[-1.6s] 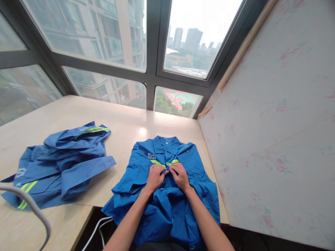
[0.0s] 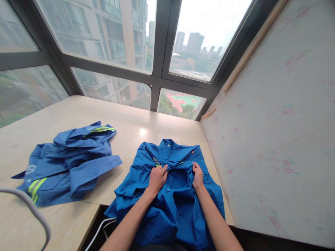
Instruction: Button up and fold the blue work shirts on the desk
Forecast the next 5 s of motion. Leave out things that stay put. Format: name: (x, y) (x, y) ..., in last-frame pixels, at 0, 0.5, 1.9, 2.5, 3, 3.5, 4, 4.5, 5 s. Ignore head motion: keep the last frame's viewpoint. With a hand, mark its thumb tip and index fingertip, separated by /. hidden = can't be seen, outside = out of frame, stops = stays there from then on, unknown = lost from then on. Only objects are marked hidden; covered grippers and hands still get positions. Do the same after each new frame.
left hand: (167, 171)/(168, 166) (167, 171)/(165, 173) (169, 172)/(170, 173) (171, 172)/(167, 178) (168, 176)/(167, 178) (171, 174)/(168, 177) (169, 172)/(166, 176) (172, 169)/(164, 173) (170, 169)/(163, 174)

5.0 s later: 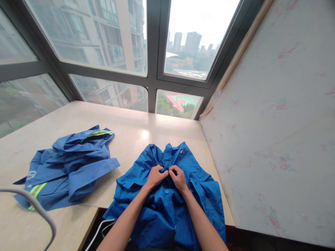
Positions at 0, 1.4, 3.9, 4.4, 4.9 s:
bright blue work shirt with neon stripes: (167, 196) (167, 195) (20, 57) (101, 153) (87, 154)
left hand: (168, 170)/(161, 175) (157, 169)/(160, 169) unknown
right hand: (170, 170)/(170, 173) (179, 164)/(178, 167) unknown

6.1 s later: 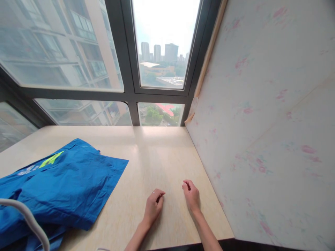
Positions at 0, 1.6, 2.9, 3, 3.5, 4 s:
bright blue work shirt with neon stripes: (63, 187) (41, 192) (27, 188) stops
muted blue work shirt with neon stripes: (39, 238) outside outside stops
left hand: (161, 196)/(165, 197) (81, 197)/(67, 206) (72, 200)/(53, 205) (72, 201)/(53, 205) (84, 201)/(72, 199) (90, 201)/(83, 196)

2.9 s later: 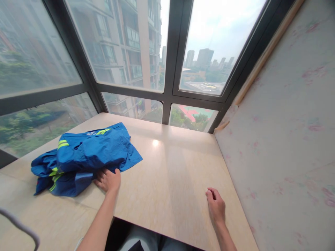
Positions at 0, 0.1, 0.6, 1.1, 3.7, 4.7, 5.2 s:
bright blue work shirt with neon stripes: (95, 151) (95, 151) (95, 151) (95, 151) (144, 182) (136, 181) (160, 161)
muted blue work shirt with neon stripes: (71, 183) (71, 183) (71, 183) (71, 183) (71, 183) (71, 183) (92, 174)
left hand: (116, 169)/(105, 168) (115, 170)/(104, 169) (123, 173)/(115, 169) (126, 175)/(122, 169) (104, 175)/(109, 175) (108, 166)/(106, 158) (121, 176)/(113, 173)
right hand: (208, 191)/(207, 190) (209, 191)/(207, 190) (209, 191)/(209, 189) (209, 191)/(210, 189) (179, 179)/(180, 170) (131, 166)/(129, 168) (188, 124)/(177, 121)

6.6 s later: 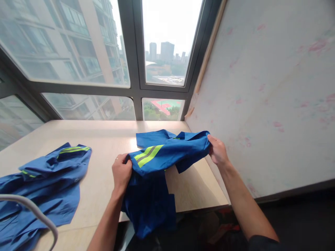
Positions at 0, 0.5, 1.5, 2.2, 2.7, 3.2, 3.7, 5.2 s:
bright blue work shirt with neon stripes: (157, 166) (162, 148) (159, 172) (160, 179) (158, 182) (159, 180) (160, 182) (161, 186)
left hand: (132, 158)/(134, 156) (101, 127)/(95, 122) (142, 147)/(144, 148) (157, 158)/(152, 151) (156, 167)/(150, 157) (117, 165)/(121, 163) (145, 179)/(149, 169) (117, 180)/(112, 194)
right hand: (207, 135)/(209, 142) (211, 105)/(207, 112) (183, 168)/(183, 161) (168, 155)/(161, 152) (165, 153)/(163, 151) (173, 158)/(170, 151) (180, 153)/(178, 154) (192, 173)/(197, 177)

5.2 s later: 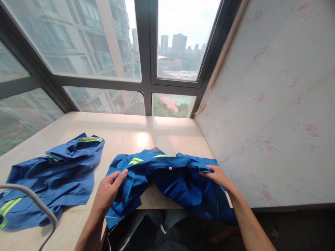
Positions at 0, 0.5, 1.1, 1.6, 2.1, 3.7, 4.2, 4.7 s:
bright blue work shirt with neon stripes: (169, 181) (159, 159) (161, 163) (163, 165) (158, 175) (157, 170) (160, 164) (160, 164)
right hand: (201, 172)/(206, 176) (238, 148)/(241, 143) unknown

